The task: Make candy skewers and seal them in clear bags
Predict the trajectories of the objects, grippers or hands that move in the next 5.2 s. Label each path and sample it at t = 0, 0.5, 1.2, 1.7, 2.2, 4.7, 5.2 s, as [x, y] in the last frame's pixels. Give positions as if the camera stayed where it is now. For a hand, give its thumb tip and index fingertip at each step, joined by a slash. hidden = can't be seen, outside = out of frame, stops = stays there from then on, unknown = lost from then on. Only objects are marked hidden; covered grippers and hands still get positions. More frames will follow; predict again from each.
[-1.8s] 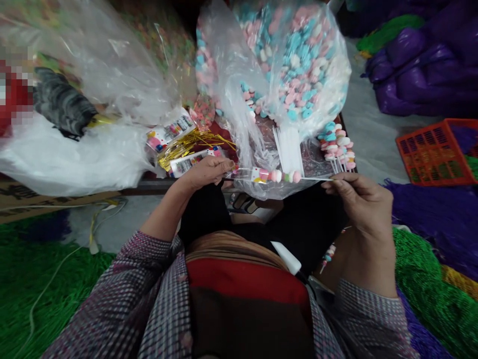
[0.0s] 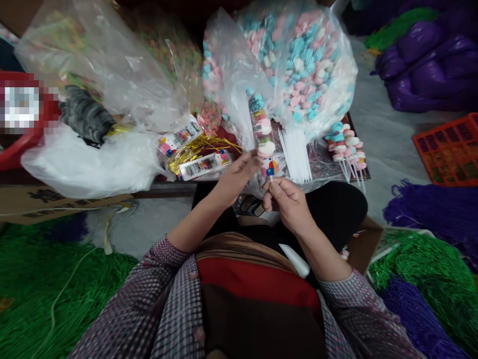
marshmallow skewer with blue tip: [263, 134] [252, 142] [245, 144] [277, 172] [265, 152] [188, 129] [205, 131]
clear printed candy bag: [262, 132] [251, 140] [244, 140] [277, 172] [265, 151] [187, 127] [205, 129]
gold twist tie: hidden hidden hidden hidden hidden [223, 142] [225, 154]
left hand: [262, 159]/[266, 157] [269, 171]/[258, 178] [268, 160]/[272, 168] [283, 195]/[272, 203] [258, 171]/[255, 185] [197, 139]/[195, 149] [214, 141]/[213, 152]
right hand: [270, 182]/[264, 188] [270, 179]/[263, 183] [258, 189]/[255, 198] [269, 170]/[269, 163] [251, 156]/[254, 151] [229, 145]/[225, 144] [229, 152]/[232, 160]

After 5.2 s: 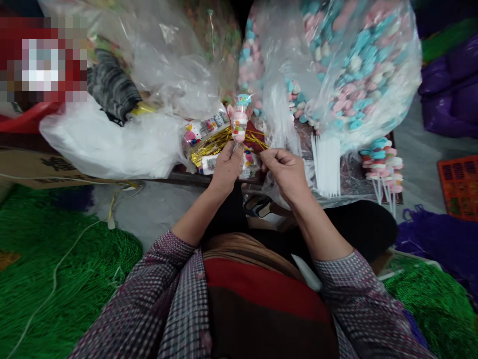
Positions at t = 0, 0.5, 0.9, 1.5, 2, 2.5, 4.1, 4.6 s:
marshmallow skewer with blue tip: [239, 124] [273, 138] [283, 145] [290, 149] [266, 190] [266, 199] hidden hidden
clear printed candy bag: [240, 121] [275, 135] [284, 143] [292, 147] [266, 193] [266, 202] hidden hidden
gold twist tie: [255, 153] [264, 156] [268, 164] [273, 166] [270, 171] [265, 177] hidden hidden
left hand: [247, 136]/[242, 148] [265, 154]/[258, 165] [265, 158]/[266, 174] [273, 158]/[268, 178] [267, 168]/[298, 175] [243, 137]/[261, 188] [238, 141]/[238, 146] [232, 148]/[231, 153]
right hand: [261, 152]/[261, 160] [267, 158]/[264, 162] [267, 161]/[272, 171] [272, 166]/[274, 173] [277, 170]/[273, 172] [273, 173]/[265, 179] [424, 213]/[423, 211] [280, 181]/[271, 180]

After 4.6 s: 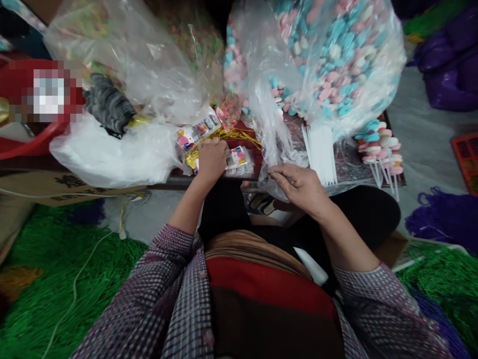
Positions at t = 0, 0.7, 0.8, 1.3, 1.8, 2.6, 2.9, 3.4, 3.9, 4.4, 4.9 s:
clear printed candy bag: [229, 159] [229, 155] [229, 152] [268, 170] [267, 174] [275, 161] [268, 153] [264, 155] [267, 162] [264, 170] [269, 175]
marshmallow skewer with white tip: hidden hidden hidden hidden hidden hidden hidden [396, 140] [369, 142] [325, 173] [311, 177]
left hand: [226, 149]/[226, 153] [227, 144]/[226, 148] [227, 139]/[227, 143] [272, 173]/[263, 177] [267, 171]/[259, 173] [273, 160]/[261, 169] [268, 159]/[262, 159] [260, 159]/[255, 159] [261, 161]/[257, 163] [257, 168]/[259, 171] [259, 175]/[266, 175]
right hand: [272, 175]/[263, 175] [261, 161]/[254, 162] [261, 157]/[254, 158] [272, 164]/[276, 165] [275, 167]/[277, 181] [399, 150]/[385, 153] [392, 152]/[381, 158] [395, 152]/[390, 157] [373, 167]/[369, 170] [357, 185]/[354, 183] [352, 184]/[346, 182]

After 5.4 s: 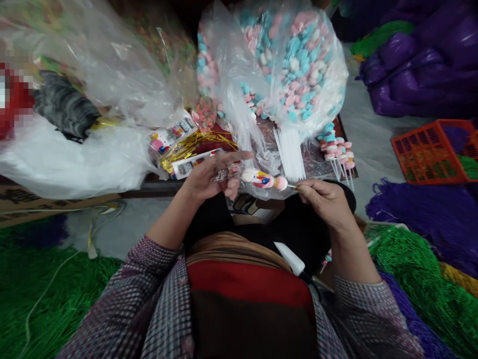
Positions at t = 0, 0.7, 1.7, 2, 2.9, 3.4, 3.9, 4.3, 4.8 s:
clear printed candy bag: [243, 176] [237, 131] [235, 143] [241, 143] [248, 157] [248, 147] [241, 165] [248, 177] [253, 182]
marshmallow skewer with white tip: [263, 179] [261, 162] [248, 163] [251, 158] [249, 158] [251, 153] [243, 168] [249, 179] [253, 183]
left hand: [225, 151]/[253, 159] [219, 128]/[250, 138] [259, 139]/[255, 161] [276, 153]/[267, 169] [276, 183]/[263, 190] [280, 175]/[271, 145] [228, 121]/[233, 120] [238, 136]/[243, 135] [256, 147]/[259, 145]
right hand: [295, 186]/[293, 191] [281, 185]/[274, 190] [268, 186]/[260, 188] [268, 189]/[259, 190] [274, 184]/[266, 195] [269, 186]/[259, 192] [261, 190]/[259, 203] [256, 189]/[253, 175] [247, 188]/[248, 185]

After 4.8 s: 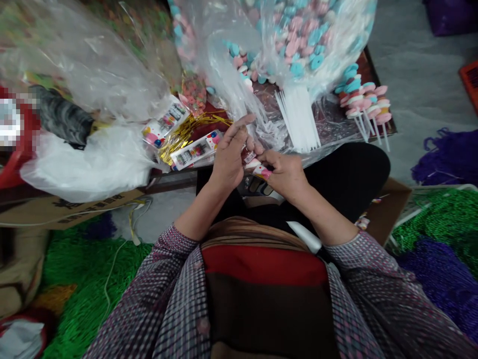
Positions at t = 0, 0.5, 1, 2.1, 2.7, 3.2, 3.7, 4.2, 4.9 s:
clear printed candy bag: [253, 162] [248, 139] [255, 118] [244, 125] [259, 143] [262, 147] [260, 140] [281, 137] [215, 119]
marshmallow skewer with white tip: [254, 163] [248, 141] [256, 120] [244, 128] [258, 147] [261, 150] [259, 143] [280, 139] [215, 122]
left hand: [248, 121]/[254, 117] [221, 107]/[234, 99] [269, 140]/[263, 153] [263, 139]/[264, 157] [269, 160]/[256, 176] [267, 165]/[256, 175] [274, 163]/[264, 176] [270, 160]/[265, 162] [218, 133]/[220, 148]
right hand: [249, 170]/[250, 166] [263, 164]/[263, 178] [270, 165]/[264, 174] [259, 170]/[262, 181] [267, 139]/[256, 121] [275, 138]/[265, 127] [283, 126]/[274, 102] [272, 124]/[273, 114] [225, 117]/[220, 111]

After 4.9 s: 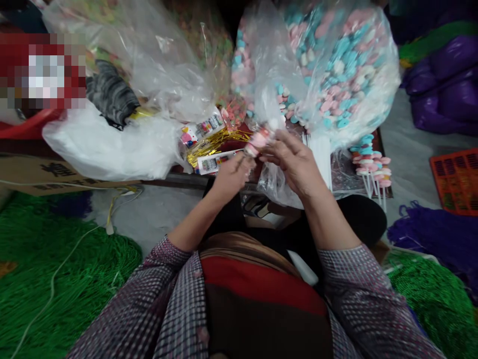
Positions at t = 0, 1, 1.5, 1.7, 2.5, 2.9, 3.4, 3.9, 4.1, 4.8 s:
clear printed candy bag: [258, 141] [227, 127] [228, 129] [230, 129] [228, 129] [228, 129] [251, 140] [254, 137] [262, 142] [270, 137]
marshmallow skewer with white tip: [257, 143] [227, 129] [228, 132] [230, 132] [228, 132] [228, 132] [250, 142] [253, 139] [261, 144] [269, 139]
gold twist tie: hidden hidden [258, 135] [262, 138] [247, 150] [252, 144] [246, 157] [248, 158] [254, 158] [261, 156]
left hand: [257, 153]/[252, 166] [230, 134]/[234, 153] [232, 137]/[236, 156] [232, 137]/[237, 156] [233, 139]/[235, 156] [232, 139]/[234, 157] [253, 158]/[245, 163] [250, 150]/[244, 164] [251, 151]/[252, 171] [260, 147]/[257, 170]
right hand: [270, 143]/[262, 135] [253, 139]/[252, 138] [259, 134]/[260, 141] [263, 133]/[263, 139] [252, 152]/[251, 150] [256, 147]/[253, 150] [251, 160]/[248, 161] [253, 160]/[249, 164] [254, 159]/[257, 168] [260, 155]/[263, 166]

